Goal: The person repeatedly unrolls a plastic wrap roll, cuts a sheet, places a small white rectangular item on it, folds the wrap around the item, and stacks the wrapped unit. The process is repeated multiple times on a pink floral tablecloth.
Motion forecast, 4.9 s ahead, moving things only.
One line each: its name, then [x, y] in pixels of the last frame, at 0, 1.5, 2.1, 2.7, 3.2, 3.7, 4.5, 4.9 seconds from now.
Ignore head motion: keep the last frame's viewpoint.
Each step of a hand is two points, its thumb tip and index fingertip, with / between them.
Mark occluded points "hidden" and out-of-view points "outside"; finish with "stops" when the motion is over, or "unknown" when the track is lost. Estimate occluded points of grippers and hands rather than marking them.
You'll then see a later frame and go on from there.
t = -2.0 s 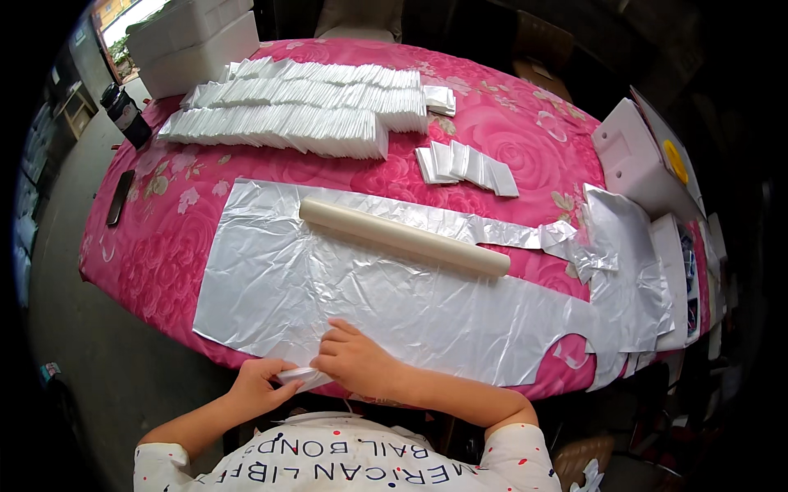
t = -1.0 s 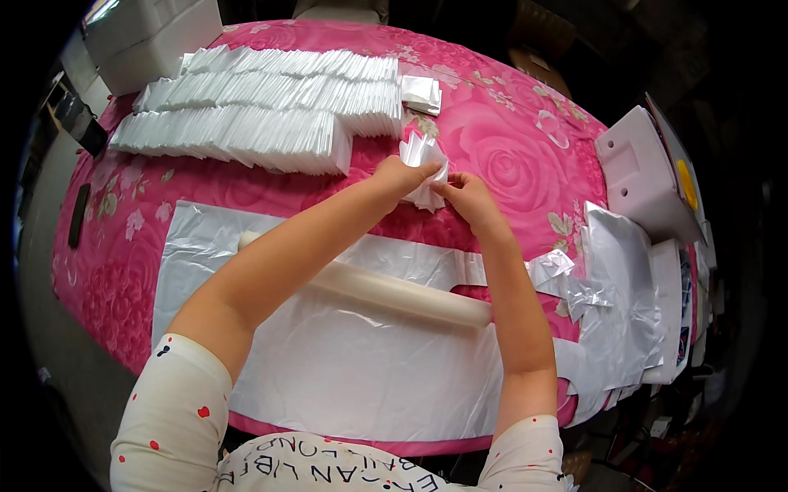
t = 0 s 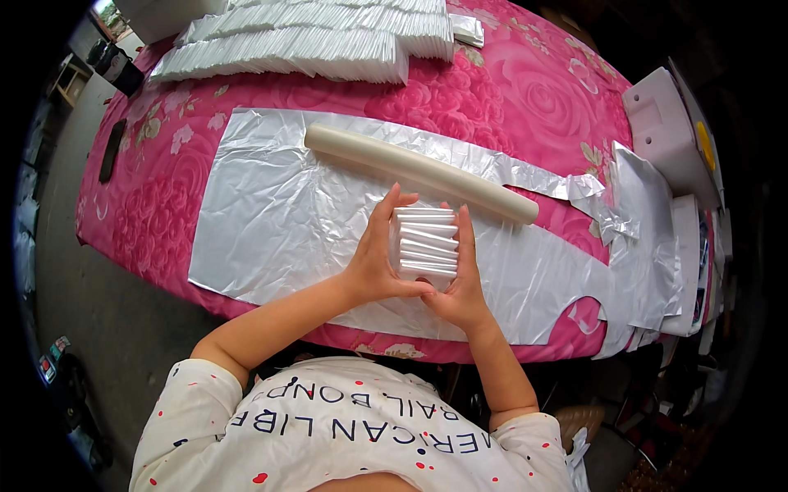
bunch of folded white plastic packets: [426, 241] [432, 251] [421, 69] [414, 68] [424, 72] [426, 72] [424, 64] [424, 64]
left hand: [432, 300]/[398, 185] [412, 281]/[410, 235] [447, 100]/[397, 87] [428, 93]/[406, 91] [404, 113]/[386, 101] [406, 115]/[397, 104] [413, 122]/[405, 108] [412, 123]/[405, 108]
right hand: [419, 283]/[464, 207] [443, 273]/[449, 232] [437, 86]/[437, 68] [419, 112]/[443, 76] [462, 90]/[469, 71] [459, 95]/[455, 81] [493, 47]/[496, 62] [468, 40]/[485, 49]

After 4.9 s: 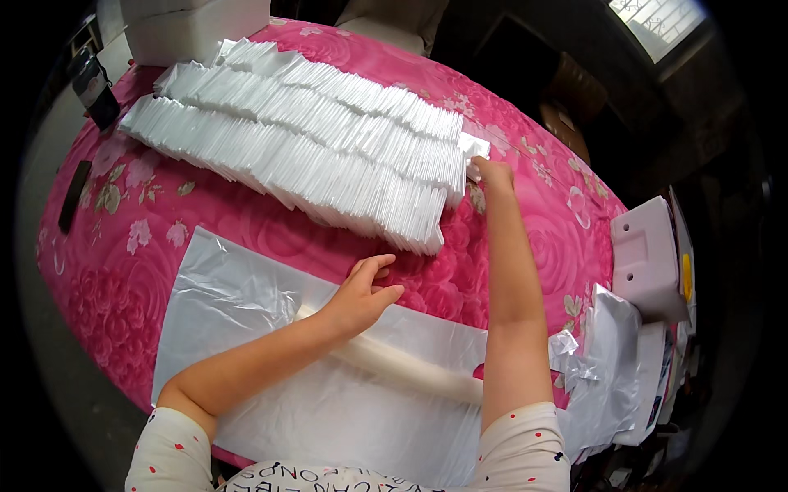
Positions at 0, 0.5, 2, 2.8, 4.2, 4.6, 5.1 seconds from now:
cream roller tube: [400, 365] [400, 365] [400, 365] [400, 365] [400, 365] [409, 441] [424, 442]
small stack of folded white packets: [474, 153] [484, 151] [451, 236] [459, 227] stops
left hand: [401, 289]/[393, 258] [403, 289]/[397, 258] [399, 283]/[390, 253] [400, 487]/[437, 465] [372, 441]/[385, 414] [396, 468]/[410, 431] [413, 466]/[435, 433]
right hand: [473, 158]/[488, 168] [478, 146]/[477, 156] [435, 267]/[460, 222] [439, 348]/[456, 310] [439, 407]/[451, 388] [428, 406]/[438, 384] [544, 424]/[557, 409]

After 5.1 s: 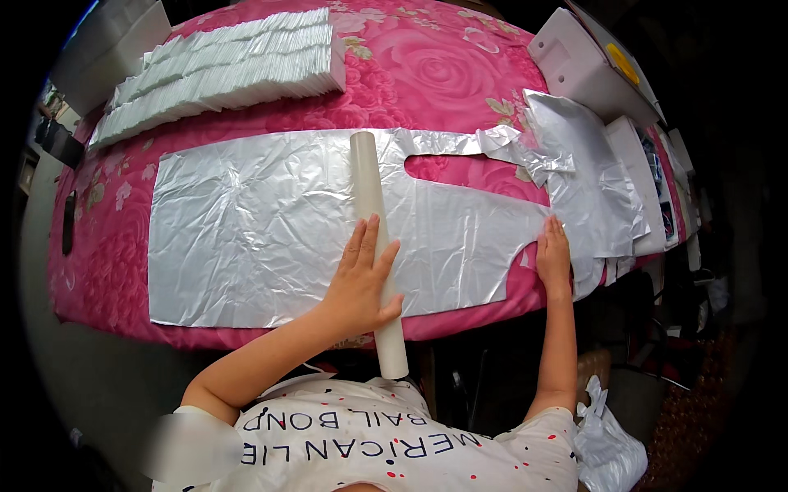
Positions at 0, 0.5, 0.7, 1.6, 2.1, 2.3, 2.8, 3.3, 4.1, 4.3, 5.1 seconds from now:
cream roller tube: [377, 246] [377, 244] [377, 244] [391, 258] [393, 258] [393, 258] [393, 258] [393, 258] [393, 258] [394, 253] [268, 260]
thin white plastic apron sheet: [345, 224] [344, 227] [340, 226] [320, 233] [315, 231] [315, 231] [314, 229] [312, 228] [297, 221] [291, 223] [267, 242]
left hand: [394, 297]/[394, 244] [419, 300]/[419, 254] [403, 273]/[405, 268] [362, 262]/[369, 222] [375, 271]/[375, 224] [374, 270]/[374, 223] [375, 269]/[376, 223] [376, 271]/[375, 225] [383, 260]/[378, 220] [374, 246]/[375, 209] [161, 219]/[197, 214]
right hand: [537, 236]/[545, 219] [525, 246]/[534, 245] [384, 319]/[386, 295] [395, 354]/[411, 354] [431, 288]/[446, 251] [467, 255]/[471, 245] [406, 199]/[399, 203] [531, 123]/[525, 113] [196, 266]/[196, 231] [287, 253]/[281, 206] [231, 371]/[212, 346]

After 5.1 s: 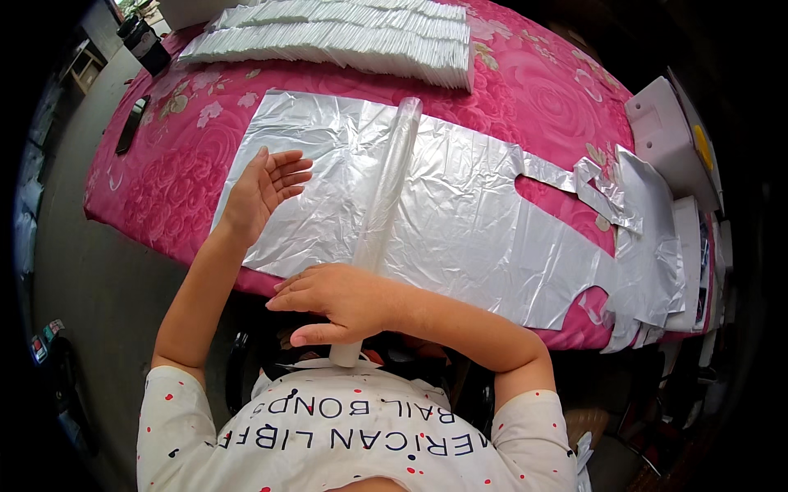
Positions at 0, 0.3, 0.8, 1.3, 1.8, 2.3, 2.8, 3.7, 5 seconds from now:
cream roller tube: [378, 228] [309, 212] [248, 187] [292, 194] [345, 265] [345, 277] [330, 305] [403, 234] [432, 257]
thin white plastic apron sheet: [369, 209] [315, 199] [258, 176] [310, 163] [370, 242] [369, 254] [414, 242] [442, 219] [423, 233]
left hand: [264, 148]/[301, 157] [204, 253]/[232, 243] [254, 290]/[214, 249] [260, 280]/[303, 264] [303, 309]/[323, 323] [297, 325]/[321, 339] [270, 359]/[300, 356] [379, 280]/[399, 253] [388, 337]/[424, 299]
right hand: [300, 328]/[280, 296] [325, 241]/[315, 202] [236, 193]/[241, 142] [270, 172]/[291, 153] [421, 158]/[425, 153] [425, 189]/[428, 198] [493, 172]/[492, 184] [484, 155]/[487, 167] [464, 279]/[460, 247]

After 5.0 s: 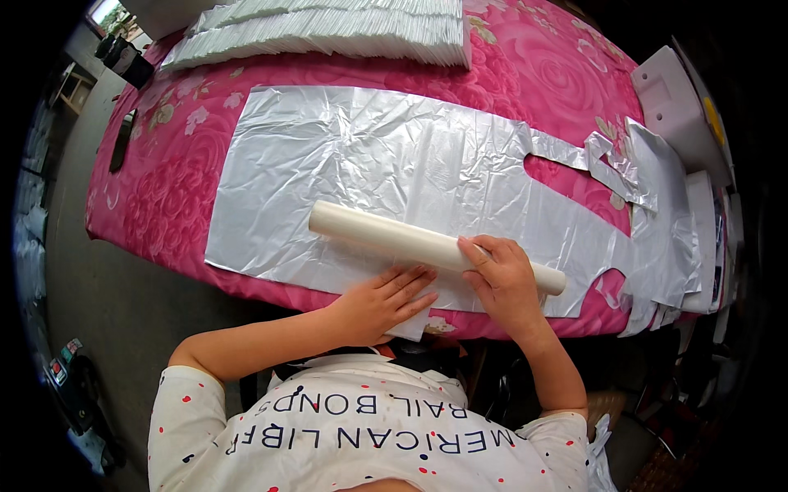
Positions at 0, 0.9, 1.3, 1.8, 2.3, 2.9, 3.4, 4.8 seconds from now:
cream roller tube: [438, 248] [452, 138] stops
thin white plastic apron sheet: [428, 221] [416, 289] [419, 281] [432, 204] [434, 207] [427, 253] [426, 252] [427, 235]
left hand: [399, 333]/[433, 292] [390, 336]/[419, 314] [406, 299]/[422, 245] [423, 285]/[424, 225] [416, 278]/[423, 235] [407, 299]/[421, 266] [396, 275]/[418, 249] [435, 224]/[454, 167]
right hand: [474, 270]/[468, 236] [443, 294]/[419, 270] [440, 274]/[430, 255] [439, 227]/[445, 237] [440, 244]/[434, 207] [446, 263]/[430, 249] [448, 261]/[435, 248] [403, 319]/[399, 267]

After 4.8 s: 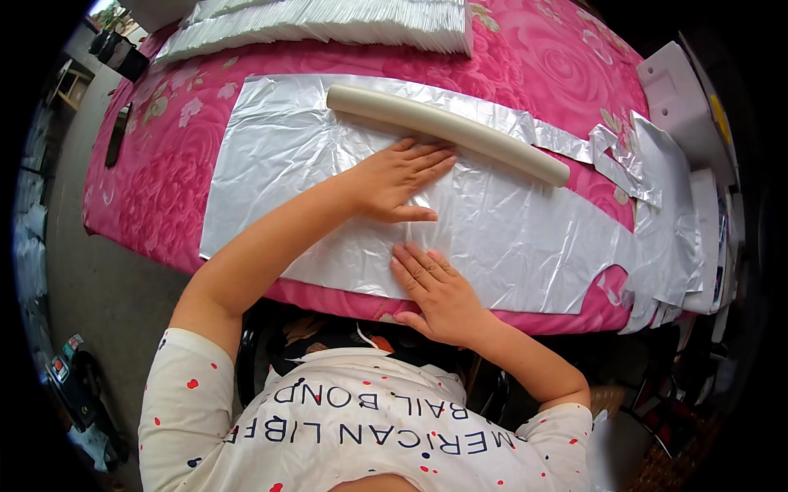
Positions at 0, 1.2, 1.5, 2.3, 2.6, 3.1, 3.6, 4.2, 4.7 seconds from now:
thin white plastic apron sheet: [425, 228] [426, 251] [429, 254] [436, 215] [444, 221] [448, 219] [394, 231] [399, 211] [506, 76]
left hand: [433, 217]/[453, 158] [401, 305]/[420, 275] [397, 287]/[422, 264] [414, 222]/[402, 173] [452, 255]/[449, 191] [456, 267]/[443, 187] [329, 326]/[342, 321] [328, 313]/[335, 290] [340, 307]/[351, 287]
right hand: [400, 314]/[396, 260] [448, 277]/[436, 260] [450, 280]/[440, 263] [449, 215]/[456, 238] [449, 214]/[457, 238] [461, 236]/[472, 218] [350, 255]/[369, 198] [429, 213]/[432, 205] [520, 88]/[530, 90]

